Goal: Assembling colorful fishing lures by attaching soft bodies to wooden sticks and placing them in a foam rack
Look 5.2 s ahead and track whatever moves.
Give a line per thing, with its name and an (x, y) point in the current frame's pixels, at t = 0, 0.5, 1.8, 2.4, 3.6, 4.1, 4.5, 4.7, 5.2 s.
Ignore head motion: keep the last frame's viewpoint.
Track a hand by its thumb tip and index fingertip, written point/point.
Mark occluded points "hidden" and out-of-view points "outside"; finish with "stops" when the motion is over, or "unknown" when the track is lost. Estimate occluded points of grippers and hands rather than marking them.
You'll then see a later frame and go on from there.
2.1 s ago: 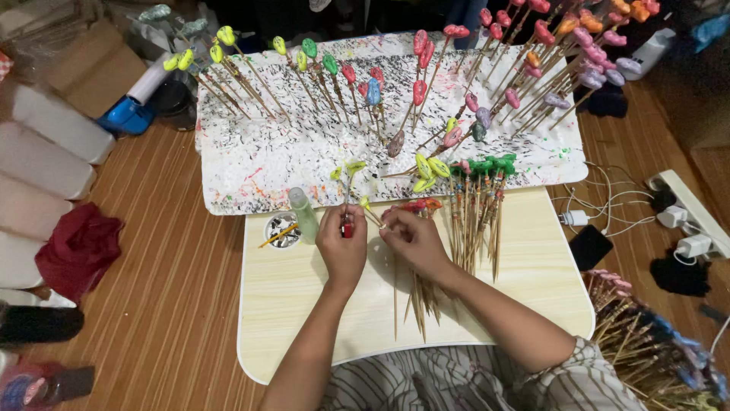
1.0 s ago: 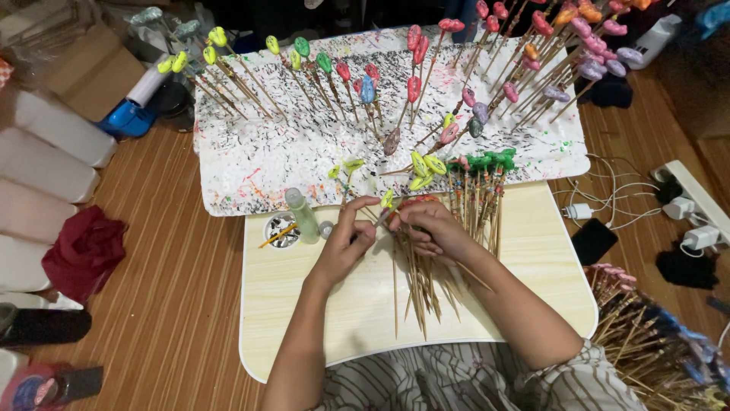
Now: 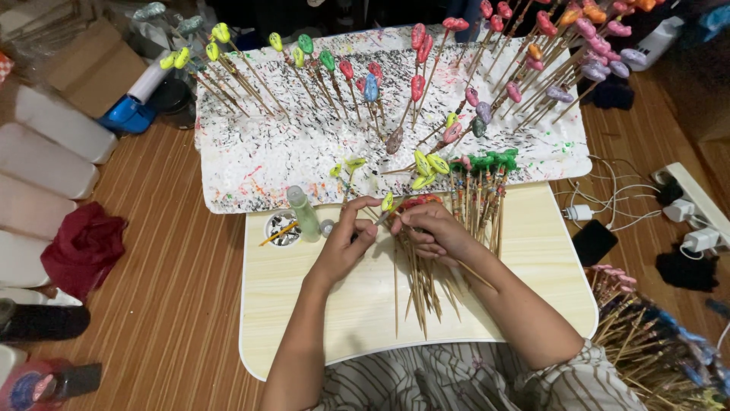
right hand: (407, 218)/(399, 224) (408, 221)/(401, 229) (406, 215)/(395, 223) (392, 231)/(384, 230) (407, 209)/(397, 223) (394, 230)/(388, 237) (408, 212)/(397, 224) (405, 215)/(396, 224) (399, 220)/(395, 225)

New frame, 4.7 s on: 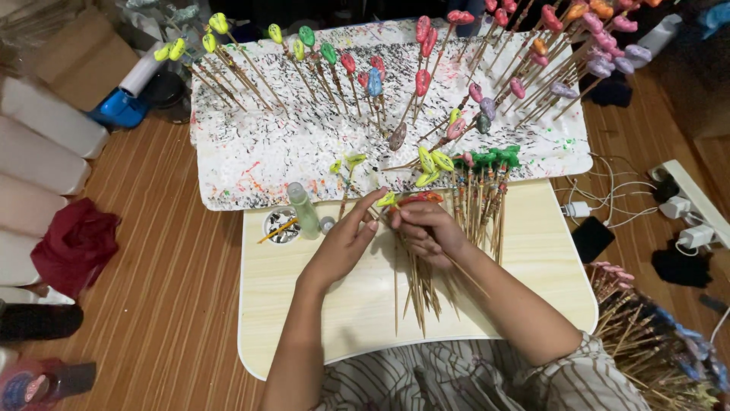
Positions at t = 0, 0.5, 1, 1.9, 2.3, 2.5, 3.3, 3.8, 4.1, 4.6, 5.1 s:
right hand: (405, 212)/(396, 221) (399, 218)/(394, 223) (404, 214)/(396, 226) (394, 224)/(390, 226) (403, 217)/(395, 224) (403, 210)/(395, 222) (403, 217)/(396, 226) stops

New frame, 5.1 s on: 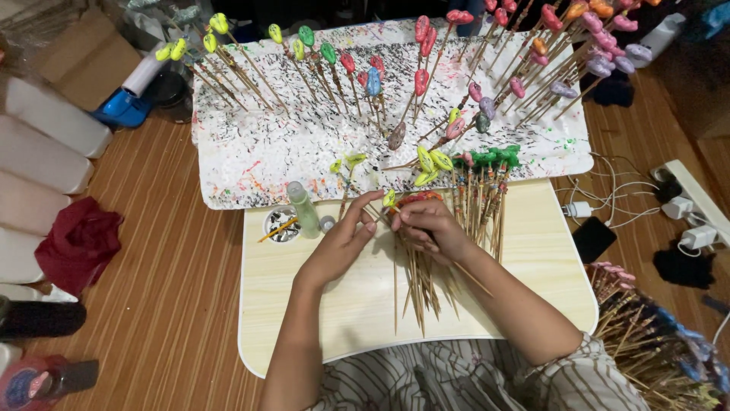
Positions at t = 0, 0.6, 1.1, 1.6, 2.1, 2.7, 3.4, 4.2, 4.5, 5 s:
wooden stick with yellow lure body: (432, 240) (435, 243) (422, 252) (421, 253) (425, 252) (437, 241) (426, 252) (423, 257) (434, 245) (434, 244)
left hand: (372, 226)/(379, 196) (374, 224)/(385, 195) (380, 225)/(373, 212) (379, 227)/(372, 217) (377, 226)/(372, 209) (371, 231)/(367, 195) (379, 222)/(377, 194) (381, 228)/(381, 200) (373, 230)/(372, 202) (375, 226)/(375, 201)
right hand: (405, 216)/(398, 224) (406, 212)/(399, 223) (388, 231)/(387, 232) (387, 234)/(383, 234) (395, 224)/(390, 231) (408, 212)/(403, 223) (396, 225)/(392, 236) (389, 227)/(388, 239) (404, 212)/(401, 225) (405, 213)/(402, 225)

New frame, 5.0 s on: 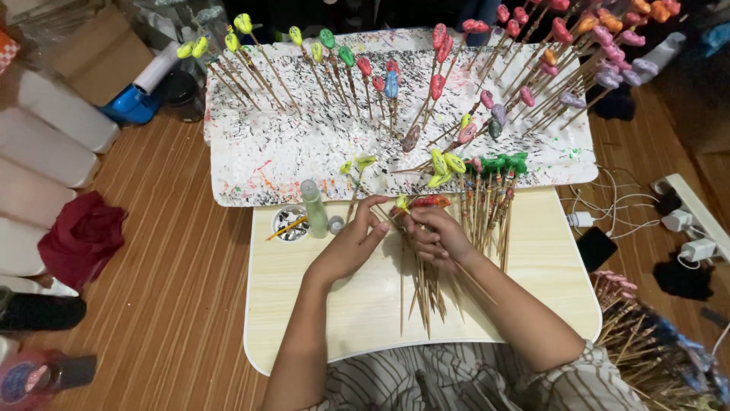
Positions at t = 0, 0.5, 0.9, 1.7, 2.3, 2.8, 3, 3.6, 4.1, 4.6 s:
red-handled knife: (382, 223) (373, 225) (356, 227) (351, 227) (351, 234) (351, 232) (352, 232) (347, 238) (351, 236) (353, 237)
wooden stick with yellow lure body: (441, 245) (430, 245) (407, 243) (394, 239) (395, 239) (395, 240) (396, 239) (402, 241) stops
left hand: (385, 226)/(384, 201) (393, 220)/(384, 199) (376, 209)/(371, 205) (364, 209)/(359, 203) (363, 211)/(358, 206) (365, 212)/(364, 210) (366, 210)/(364, 209) (360, 213)/(363, 211) (367, 221)/(366, 218) (368, 221)/(369, 219)
right hand: (414, 214)/(410, 226) (409, 215)/(401, 228) (388, 214)/(381, 224) (376, 218)/(365, 227) (378, 220)/(363, 228) (376, 221)/(366, 234) (378, 218)/(366, 228) (381, 222)/(374, 233) (382, 233)/(375, 243) (381, 233)/(379, 227)

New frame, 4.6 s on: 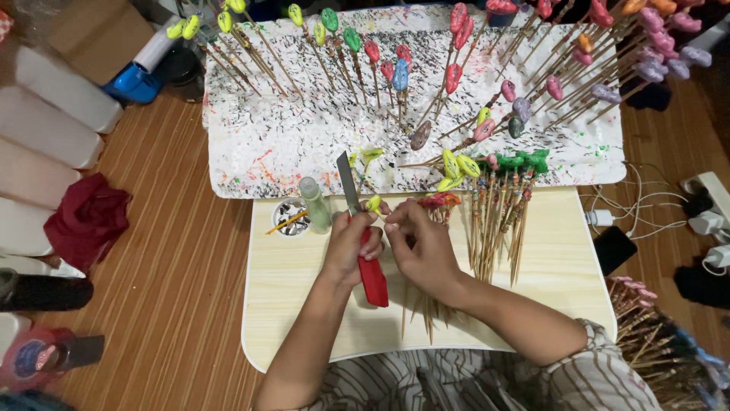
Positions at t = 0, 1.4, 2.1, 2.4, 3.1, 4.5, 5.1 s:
red-handled knife: (362, 231) (369, 228) (379, 225) (371, 219) (377, 228) (359, 197) (357, 203)
wooden stick with yellow lure body: (414, 242) (406, 233) (426, 233) (457, 241) (455, 244) (445, 246) (445, 246)
wooden stick with yellow lure body: (373, 188) (373, 188) (373, 188) (373, 188) (373, 188) (371, 189) (384, 177)
left hand: (378, 215)/(379, 213) (387, 222)/(388, 220) (401, 215)/(405, 205) (390, 215)/(392, 199) (389, 213)/(383, 199) (367, 211)/(346, 185) (369, 206)/(348, 186)
right hand: (391, 229)/(389, 222) (392, 212)/(394, 205) (419, 209)/(415, 204) (446, 214)/(442, 207) (446, 217)/(445, 214) (369, 193)/(370, 196) (377, 183)/(376, 174)

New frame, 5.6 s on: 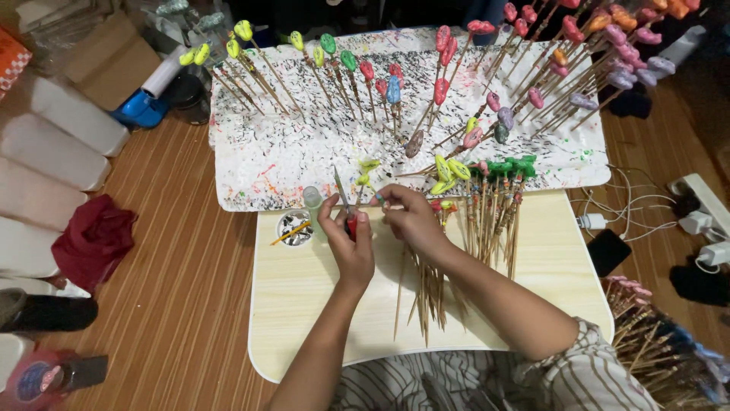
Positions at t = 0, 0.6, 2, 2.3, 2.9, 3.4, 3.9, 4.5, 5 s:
red-handled knife: (350, 221) (376, 239) (390, 235) (390, 235) (386, 235) (388, 239) (397, 232) stops
wooden stick with yellow lure body: (397, 213) (451, 240) (442, 246) (442, 248) (443, 245) (452, 248) (443, 253) (457, 246) (445, 247)
left hand: (360, 214)/(337, 197) (385, 229)/(384, 204) (389, 235)/(388, 218) (389, 235)/(387, 216) (390, 232)/(392, 209) (389, 241)/(396, 213) (392, 237)/(389, 217) (391, 239)/(402, 204) (391, 235)/(399, 202)
right hand: (387, 218)/(375, 202) (419, 219)/(415, 226) (412, 230)/(405, 235) (412, 231)/(405, 237) (408, 229)/(405, 234) (426, 222)/(418, 239) (407, 240)/(402, 246) (425, 222)/(418, 235) (416, 222)/(409, 224)

